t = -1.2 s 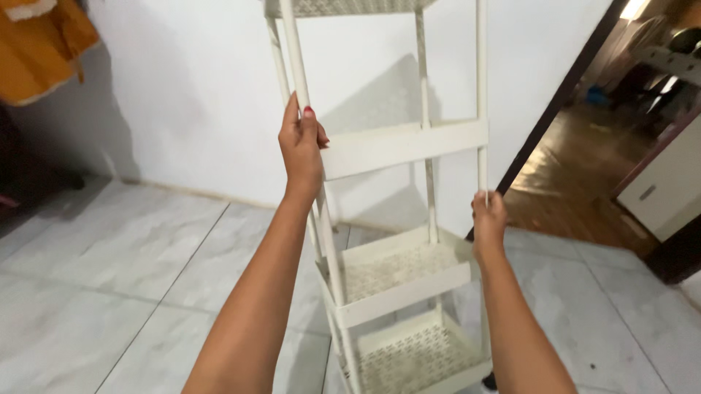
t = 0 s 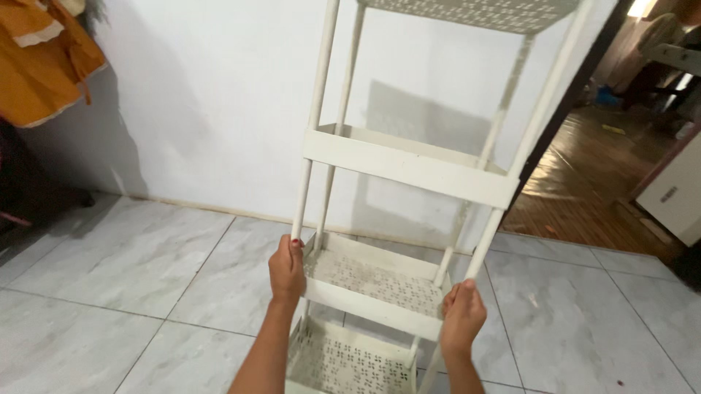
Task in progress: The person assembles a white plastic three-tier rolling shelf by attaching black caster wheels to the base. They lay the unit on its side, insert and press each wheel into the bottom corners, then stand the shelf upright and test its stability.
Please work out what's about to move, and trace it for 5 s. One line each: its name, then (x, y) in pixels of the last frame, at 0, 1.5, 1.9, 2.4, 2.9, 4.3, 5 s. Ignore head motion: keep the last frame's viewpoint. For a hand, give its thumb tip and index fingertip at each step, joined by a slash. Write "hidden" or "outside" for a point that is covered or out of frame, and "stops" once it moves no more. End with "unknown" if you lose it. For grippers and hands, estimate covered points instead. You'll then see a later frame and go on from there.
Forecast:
white plastic rolling shelf: (400, 208) (353, 225) (362, 243) (357, 224) (365, 222) (345, 213) (378, 202)
left hand: (295, 237)/(302, 247) (354, 309)/(325, 279) (308, 308)/(309, 303) (290, 271)/(286, 253) (288, 289)/(284, 287) (428, 213)/(410, 170) (301, 264)/(300, 260)
right hand: (474, 280)/(456, 299) (398, 327)/(428, 303) (413, 296)/(407, 320) (360, 308)/(357, 280) (447, 241)/(444, 245) (452, 163)/(432, 164) (495, 209)/(463, 222)

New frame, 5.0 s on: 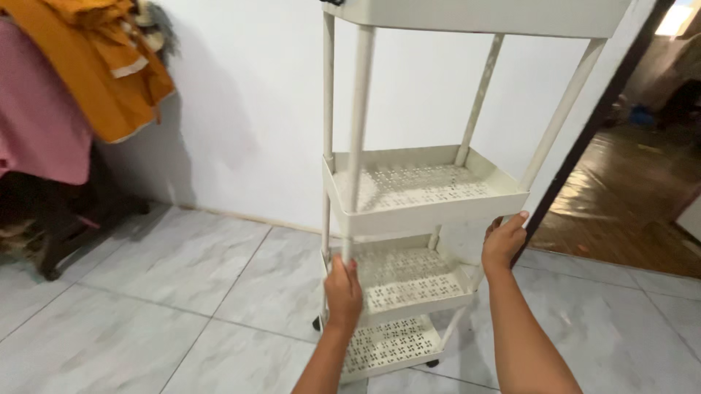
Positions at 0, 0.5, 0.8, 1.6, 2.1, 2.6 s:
white plastic rolling shelf: (416, 208) (424, 186) (430, 155) (431, 154) (429, 147) (436, 144)
left hand: (348, 263)/(346, 260) (354, 208)/(354, 215) (360, 176)/(360, 180) (362, 191)/(359, 188) (361, 184)/(357, 180) (364, 185)/(359, 178)
right hand: (528, 215)/(496, 228) (514, 194)/(493, 211) (499, 179)/(484, 193) (497, 175)/(482, 189) (491, 168)/(477, 185) (498, 166)/(481, 180)

